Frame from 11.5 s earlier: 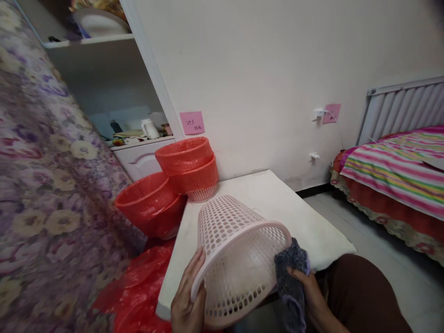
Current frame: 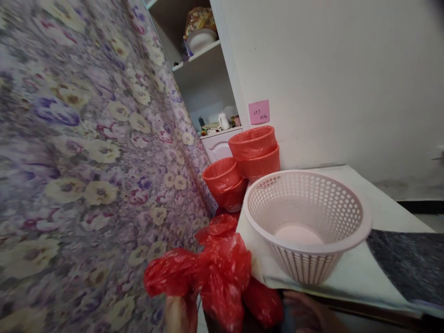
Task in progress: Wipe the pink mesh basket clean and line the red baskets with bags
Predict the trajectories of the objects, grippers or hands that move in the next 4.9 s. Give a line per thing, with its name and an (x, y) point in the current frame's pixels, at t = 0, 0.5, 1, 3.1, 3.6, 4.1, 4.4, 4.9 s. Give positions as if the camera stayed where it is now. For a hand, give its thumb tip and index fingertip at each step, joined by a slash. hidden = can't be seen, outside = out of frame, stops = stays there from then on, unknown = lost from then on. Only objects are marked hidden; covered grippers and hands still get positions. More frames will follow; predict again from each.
red plastic bag: (205, 273) (243, 295) (251, 301) (246, 312) (238, 317) (294, 205) (303, 204) (276, 211)
left hand: (190, 275)/(185, 275) (216, 301)/(210, 288) (214, 295)/(207, 275) unknown

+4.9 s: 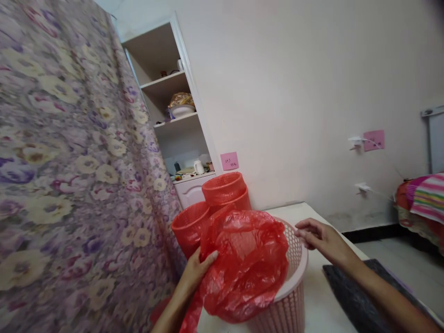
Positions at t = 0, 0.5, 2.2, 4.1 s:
red plastic bag: (243, 264) (242, 263) (255, 283) (257, 245)
left hand: (219, 252)/(218, 247) (218, 250)/(215, 244) (203, 276)/(206, 266) (216, 236)/(212, 239)
right hand: (298, 231)/(297, 230) (277, 297)/(266, 300) (319, 300)/(305, 277) (287, 215)/(286, 216)

